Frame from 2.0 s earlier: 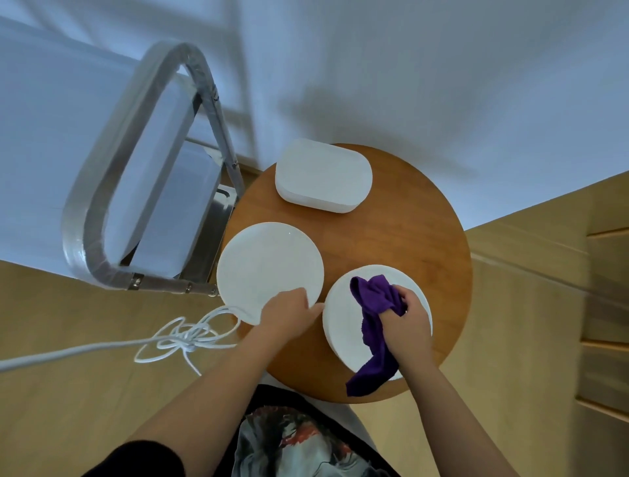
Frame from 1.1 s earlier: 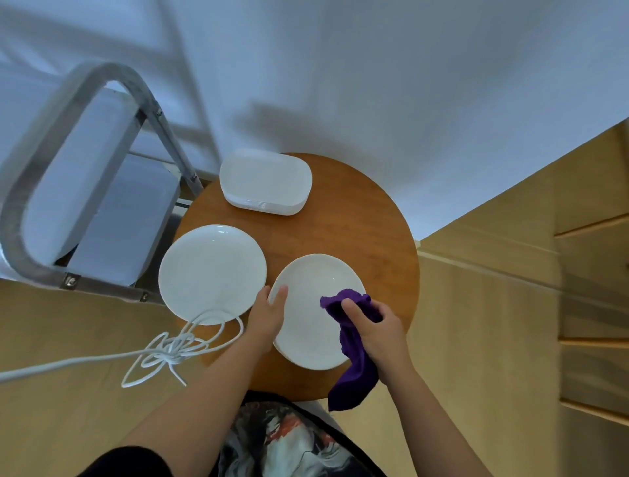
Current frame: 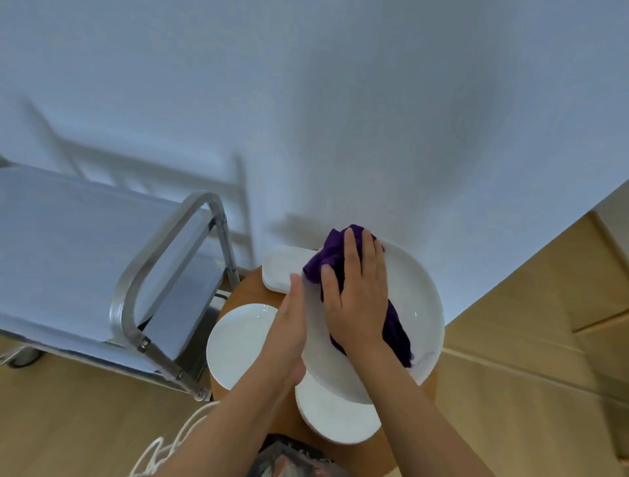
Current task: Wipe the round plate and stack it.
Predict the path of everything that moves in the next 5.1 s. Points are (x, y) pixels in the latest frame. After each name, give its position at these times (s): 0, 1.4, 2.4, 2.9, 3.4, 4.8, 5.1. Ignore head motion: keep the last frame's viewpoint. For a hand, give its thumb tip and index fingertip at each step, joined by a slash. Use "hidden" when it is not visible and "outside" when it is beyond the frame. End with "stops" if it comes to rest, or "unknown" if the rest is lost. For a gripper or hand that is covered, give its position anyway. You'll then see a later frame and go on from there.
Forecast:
purple cloth: (354, 285) (323, 319) (286, 322) (309, 340) (366, 366) (358, 286) (362, 288)
round white plate: (371, 320) (335, 311) (298, 284) (293, 287) (289, 299) (315, 300) (308, 274)
left hand: (295, 273)/(319, 274) (264, 238)/(299, 264) (235, 224)/(267, 241) (227, 203)/(286, 232) (224, 248)/(244, 264) (234, 233)/(242, 276) (223, 232)/(244, 246)
right hand: (330, 262)/(349, 231) (267, 314)/(271, 275) (276, 369)/(267, 300) (302, 363)/(297, 326) (340, 311)/(338, 284) (363, 258)/(388, 235) (363, 262)/(398, 248)

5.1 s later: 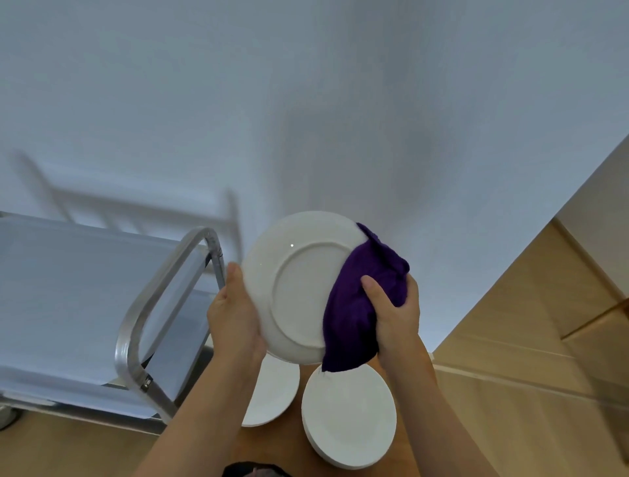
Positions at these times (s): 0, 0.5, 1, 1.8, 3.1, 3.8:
purple cloth: (362, 300) (401, 295) (386, 285) (348, 269) (319, 370) (313, 366)
round white plate: (316, 287) (345, 301) (336, 272) (318, 280) (237, 335) (246, 365)
left hand: (235, 259)/(253, 270) (277, 240)/(295, 280) (283, 224)/(294, 238) (272, 242)/(284, 254) (260, 341)/(245, 355) (245, 425)/(251, 406)
right hand: (361, 275)/(389, 263) (387, 283)/(399, 249) (385, 267)/(400, 256) (347, 227)/(348, 217) (314, 355)/(320, 341) (311, 352)/(319, 340)

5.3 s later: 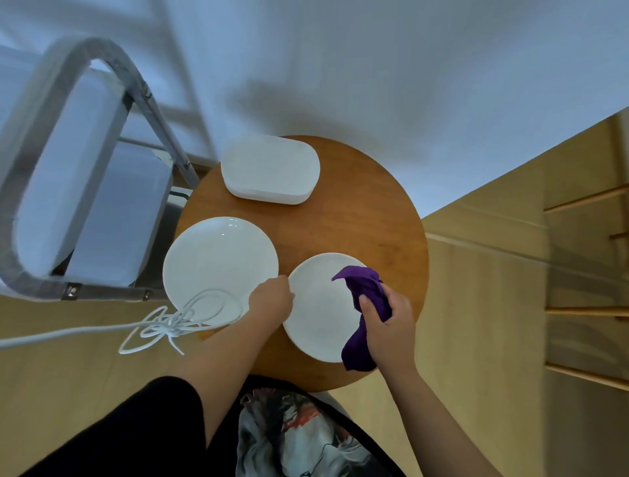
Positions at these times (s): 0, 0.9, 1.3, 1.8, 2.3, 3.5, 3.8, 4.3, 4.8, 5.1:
purple cloth: (364, 310) (407, 341) (387, 297) (387, 259) (292, 302) (347, 300) (361, 327) (270, 354) (465, 350) (428, 332)
round white plate: (333, 307) (335, 303) (356, 285) (376, 302) (324, 254) (360, 316) (327, 289) (317, 260) (341, 261) (316, 255)
left hand: (290, 285)/(284, 285) (289, 274)/(296, 277) (285, 245)/(307, 249) (278, 249)/(319, 246) (212, 184)/(260, 207) (257, 212)/(303, 234) (189, 176)/(239, 218) (208, 148)/(245, 180) (189, 211)/(268, 221) (180, 171)/(227, 201)
right hand: (363, 295)/(374, 282) (428, 311)/(427, 304) (369, 302)/(438, 259) (328, 243)/(381, 182) (292, 370)/(248, 318) (293, 335)/(344, 190) (319, 361)/(367, 239) (261, 386)/(266, 352) (476, 354)/(469, 258) (424, 328)/(428, 275)

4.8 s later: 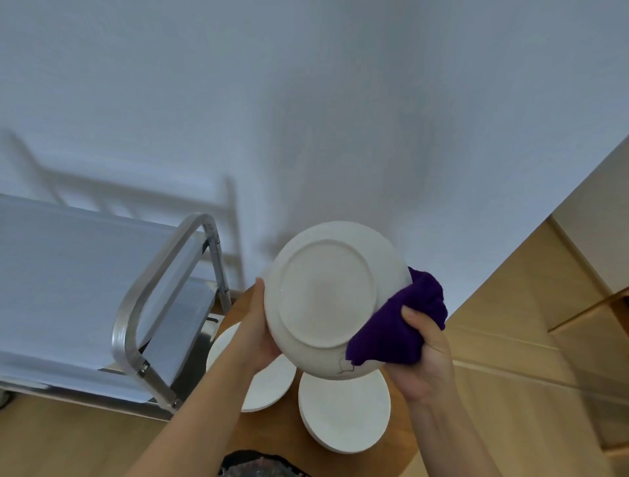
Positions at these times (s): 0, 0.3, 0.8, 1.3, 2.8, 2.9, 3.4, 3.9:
purple cloth: (398, 323) (393, 341) (324, 297) (371, 282) (345, 334) (369, 307) (347, 282) (382, 312)
round white plate: (338, 300) (325, 301) (303, 319) (319, 282) (297, 259) (304, 268) (312, 277) (327, 284)
left hand: (264, 276)/(298, 289) (265, 256)/(281, 272) (306, 260)/(289, 293) (279, 230)/(278, 262) (299, 245)/(306, 253) (302, 254)/(307, 255) (319, 264)/(326, 266) (344, 335)/(360, 294)
right hand: (396, 313)/(393, 283) (386, 331)/(389, 311) (311, 332)/(324, 236) (353, 295)/(365, 254) (330, 349)/(349, 291) (352, 306)/(376, 270) (320, 290)/(327, 270) (378, 260)/(353, 264)

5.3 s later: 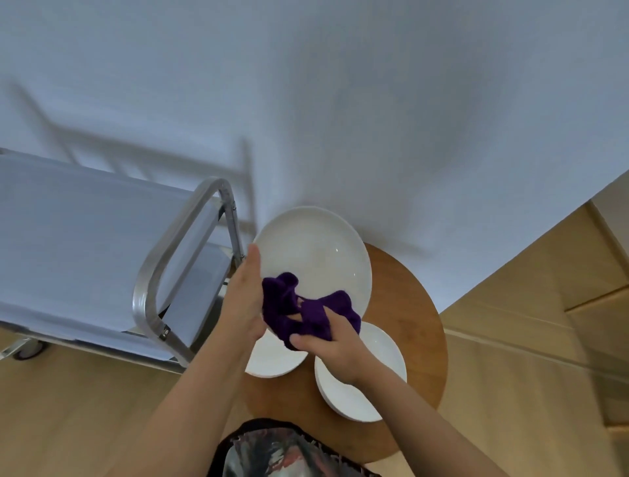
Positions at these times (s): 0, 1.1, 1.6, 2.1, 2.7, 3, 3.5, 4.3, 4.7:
purple cloth: (307, 310) (331, 342) (340, 344) (381, 357) (412, 369) (419, 377) (441, 325) (348, 290) (380, 322)
round white plate: (311, 269) (270, 332) stops
round white plate: (361, 371) (361, 371) (361, 371) (361, 371) (360, 364) (363, 363) (401, 325) (369, 282) (345, 277)
left hand: (252, 243)/(271, 258) (233, 316)/(224, 327) (248, 342)/(224, 330) (325, 358)/(313, 357) (318, 351)/(315, 348) (335, 333)/(335, 343) (356, 297)/(369, 305) (306, 247)/(334, 260) (288, 221)/(302, 244)
right hand: (289, 335)/(283, 321) (334, 317)/(336, 317) (343, 318)/(346, 320) (382, 330)/(385, 332) (410, 341)/(411, 347) (421, 348)/(421, 352) (413, 321)/(450, 300) (323, 302)/(315, 259) (376, 372)/(356, 319)

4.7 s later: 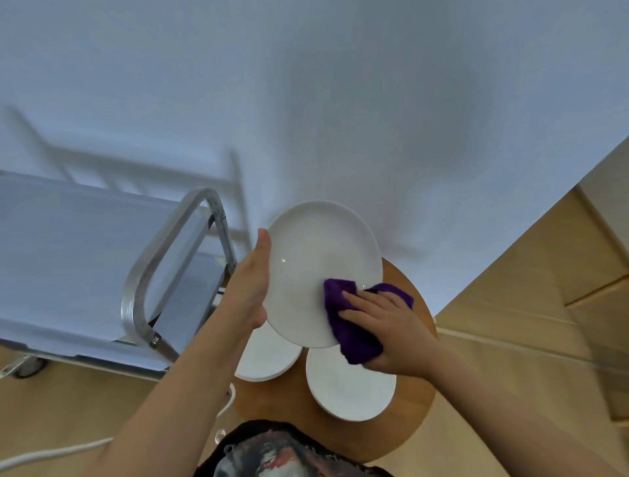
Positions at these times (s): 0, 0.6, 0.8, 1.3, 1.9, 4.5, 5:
purple cloth: (358, 317) (326, 288) (337, 252) (316, 297) (331, 330) (403, 262) hidden
round white plate: (319, 273) (345, 301) (333, 299) (335, 268) (325, 257) (342, 263) (354, 238)
left hand: (260, 222)/(279, 245) (292, 233)/(313, 262) (277, 231)/(302, 256) (267, 222)/(295, 249) (270, 185)/(310, 218) (309, 219)/(331, 226) (375, 269)/(377, 279)
right hand: (355, 366)/(335, 316) (317, 334)/(291, 279) (325, 289)/(316, 237) (264, 345)/(290, 270) (339, 330)/(324, 312) (386, 252)/(383, 258) unknown

